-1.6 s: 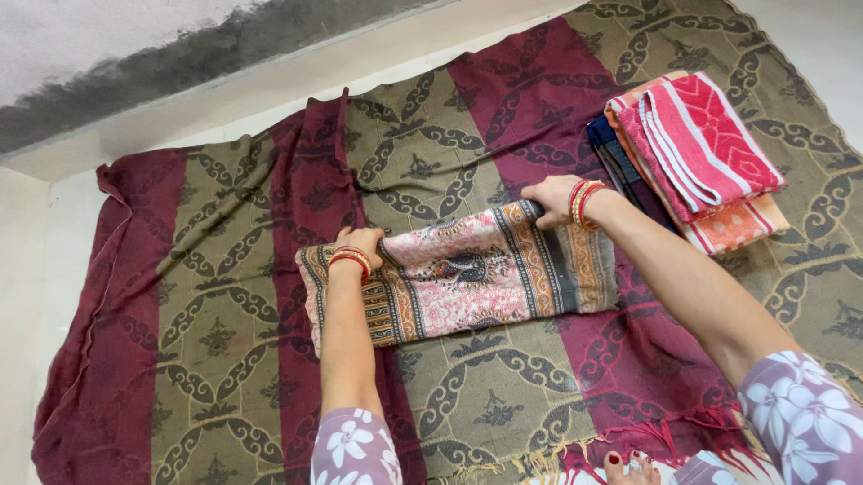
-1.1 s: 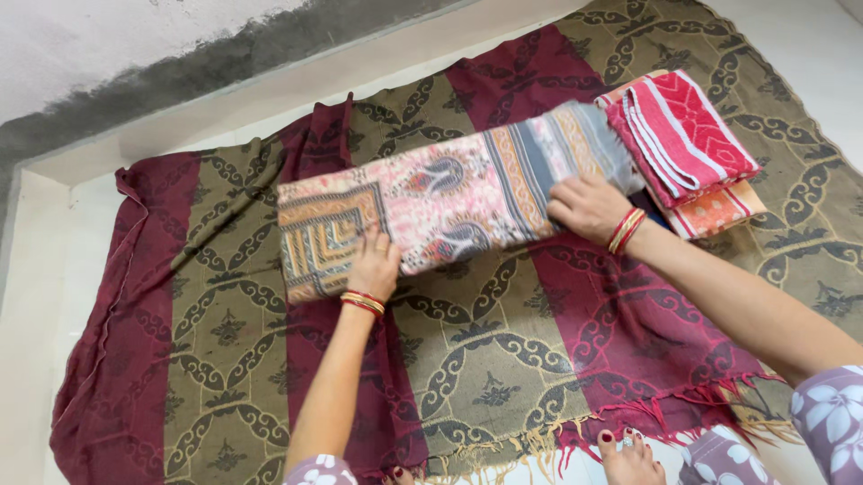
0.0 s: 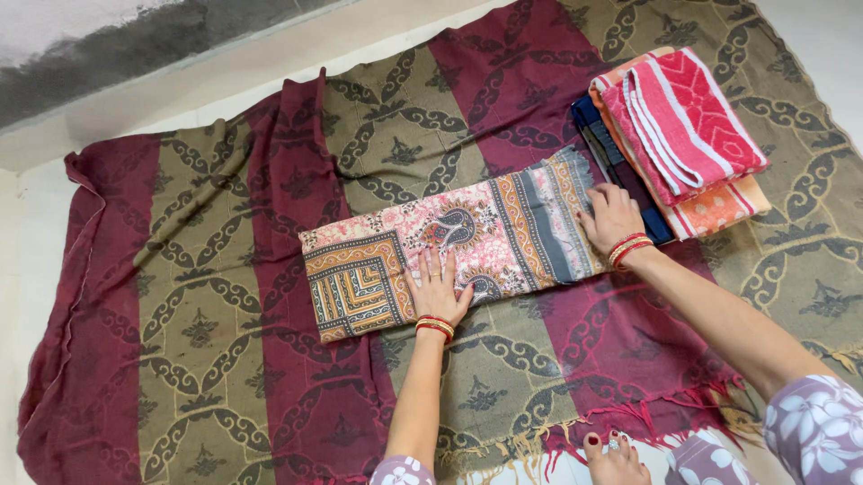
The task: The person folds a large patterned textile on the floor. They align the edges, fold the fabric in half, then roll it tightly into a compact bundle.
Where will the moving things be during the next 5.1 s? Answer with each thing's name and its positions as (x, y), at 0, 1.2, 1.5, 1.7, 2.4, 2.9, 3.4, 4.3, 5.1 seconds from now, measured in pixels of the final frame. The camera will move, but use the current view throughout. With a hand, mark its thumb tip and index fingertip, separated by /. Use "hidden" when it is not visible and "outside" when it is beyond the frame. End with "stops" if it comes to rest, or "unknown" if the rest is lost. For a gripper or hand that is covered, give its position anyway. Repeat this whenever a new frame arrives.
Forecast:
left hand: (472, 285)/(450, 249) (493, 278)/(475, 244) stops
right hand: (580, 213)/(591, 190) (557, 253)/(554, 230) (572, 271)/(564, 252) (569, 280)/(563, 253) (543, 212)/(555, 213) (532, 179)/(544, 190) (516, 163)/(526, 149) (476, 229)/(471, 196) (528, 164)/(528, 163)

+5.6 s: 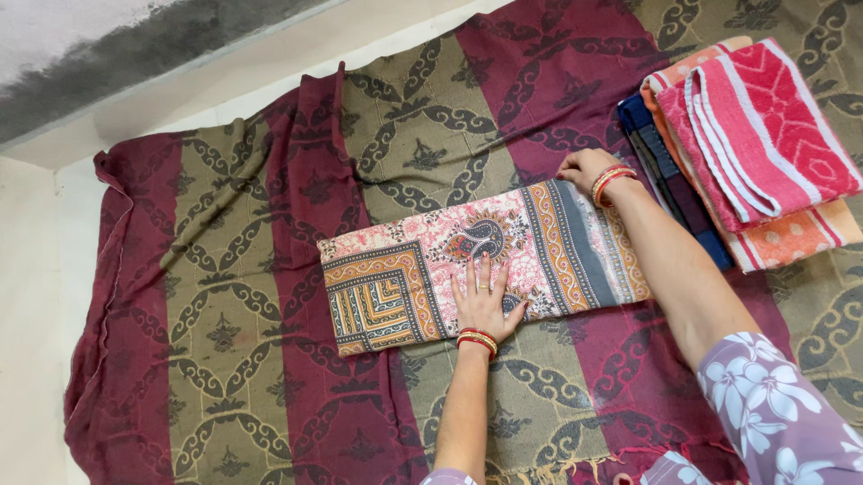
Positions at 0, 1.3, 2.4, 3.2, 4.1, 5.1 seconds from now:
left hand: (523, 305)/(503, 265) (522, 308)/(501, 268) (373, 303)/(349, 275) (351, 232)/(326, 206) (460, 308)/(398, 275) (464, 314)/(401, 279)
right hand: (561, 177)/(563, 176) (601, 256)/(633, 219) (460, 293)/(473, 257) (455, 301)/(463, 266) (437, 304)/(415, 270) (478, 304)/(462, 263)

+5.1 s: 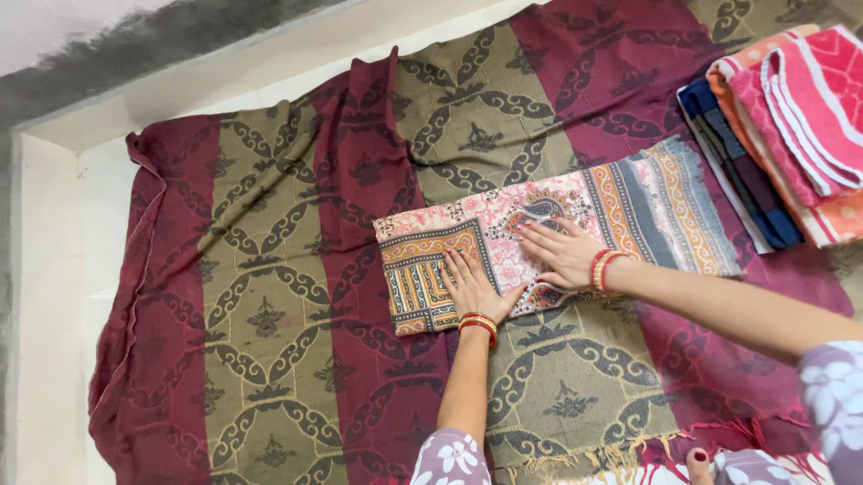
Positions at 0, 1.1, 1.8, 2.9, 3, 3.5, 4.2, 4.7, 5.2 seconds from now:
left hand: (523, 288)/(458, 253) (584, 271)/(557, 236) (663, 258)/(644, 218) (658, 255)/(640, 215) (652, 243)/(635, 205) (611, 166)/(598, 163) (634, 212)/(628, 179) (663, 294)/(655, 247) (665, 283)/(673, 252)
right hand: (539, 277)/(522, 238) (681, 242)/(699, 202) (667, 156)/(661, 151) (666, 169)/(660, 159) (665, 173)/(665, 163) (683, 145)/(677, 139) (646, 235)/(649, 194) (690, 283)/(695, 237) (719, 282)/(745, 241)

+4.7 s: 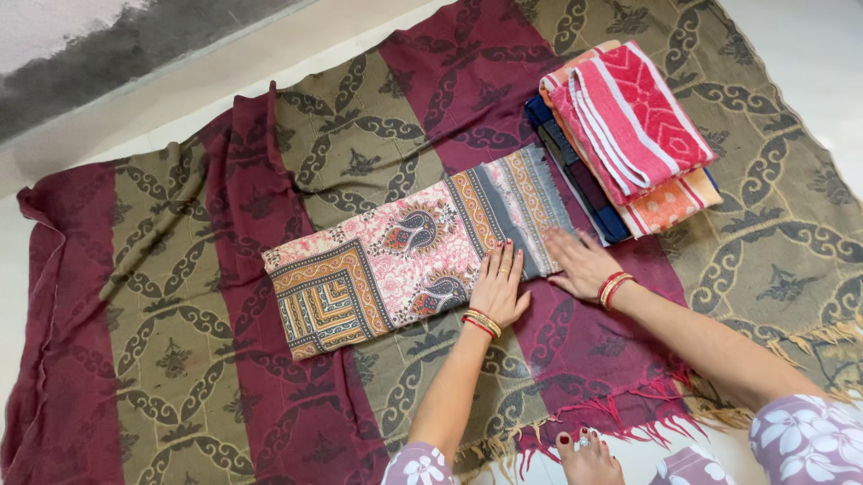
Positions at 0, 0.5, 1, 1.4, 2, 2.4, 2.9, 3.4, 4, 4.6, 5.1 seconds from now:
pink and orange paisley patterned cloth: (423, 253) (423, 253) (423, 253) (423, 253) (423, 253) (431, 253) (432, 264) (463, 240) (478, 248) (484, 240) (483, 238)
left hand: (527, 292)/(515, 250) (535, 280)/(537, 252) (531, 307)/(534, 264) (397, 310)/(406, 278) (322, 327)/(295, 309) (319, 315)/(299, 317) (321, 309)/(320, 301) (409, 324)/(404, 277) (449, 332)/(458, 314) (457, 323)/(453, 295) (396, 263)/(393, 246)
right hand: (549, 279)/(547, 237) (571, 275)/(585, 236) (564, 274)/(599, 246) (459, 315)/(457, 273) (345, 338)/(338, 300) (325, 348)/(316, 312) (359, 304)/(361, 284) (437, 241)/(430, 241) (406, 248)/(433, 209) (425, 218)/(431, 213) (422, 212)/(425, 217)

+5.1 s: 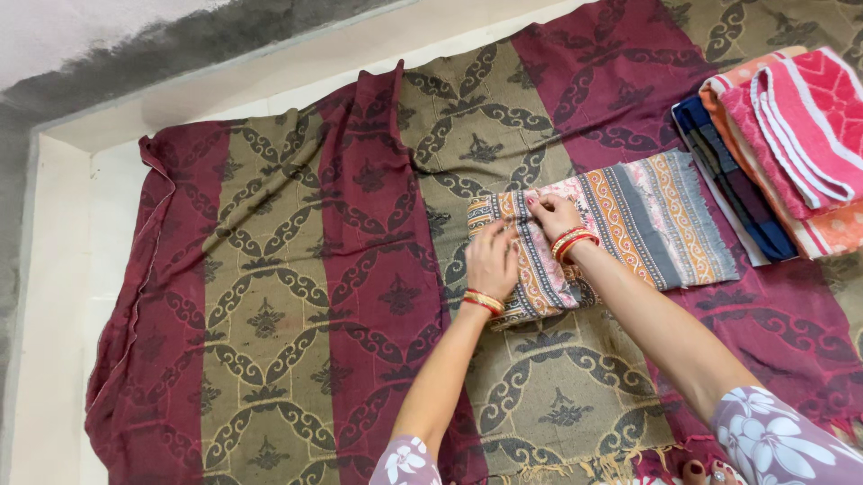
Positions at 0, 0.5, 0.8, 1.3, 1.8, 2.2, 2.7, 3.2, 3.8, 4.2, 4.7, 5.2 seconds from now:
left hand: (512, 249)/(511, 231) (501, 213)/(488, 202) (498, 214)/(483, 199) (484, 207)/(465, 208) (494, 200)/(477, 188) (520, 229)/(502, 232) (482, 224)/(479, 231) (503, 221)/(498, 231) (543, 280)/(534, 251) (557, 297)/(544, 257) (558, 299)/(539, 254) (492, 287)/(482, 261)
right hand: (533, 204)/(533, 210) (538, 199)/(545, 197) (559, 247)/(561, 241) (541, 286)/(545, 273) (546, 284)/(556, 271) (549, 249)/(533, 238) (492, 261)/(480, 256) (511, 278)/(496, 266) (563, 261)/(554, 257) (490, 254)/(469, 233) (483, 246)/(459, 228) (524, 235)/(526, 198)

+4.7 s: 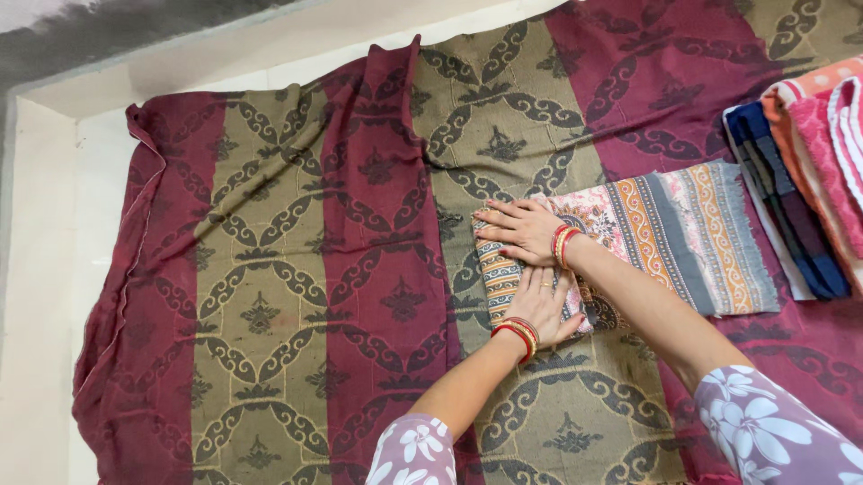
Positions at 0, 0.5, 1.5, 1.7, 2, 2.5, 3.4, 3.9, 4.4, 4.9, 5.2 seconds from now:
pink and orange paisley patterned cloth: (623, 252) (618, 259) (625, 253) (611, 248) (595, 261) (573, 263) (566, 261) (569, 263) (574, 259) (587, 257) (587, 261)
left hand: (579, 315)/(562, 264) (509, 300)/(501, 272) (520, 284)/(499, 257) (478, 280)/(474, 267) (442, 297)/(433, 277) (393, 263)/(368, 259) (382, 258)/(385, 251) (382, 270)/(388, 260) (377, 258)/(391, 267) (421, 278)/(413, 265) (429, 275)/(425, 264)
right hand: (501, 253)/(476, 232) (549, 246)/(553, 205) (562, 262)/(544, 253) (536, 306)/(527, 277) (510, 335)/(499, 306) (545, 278)/(548, 248) (685, 216)/(701, 214) (689, 213)/(705, 212) (699, 215)/(720, 206) (490, 287)/(491, 241) (492, 260)/(478, 239)

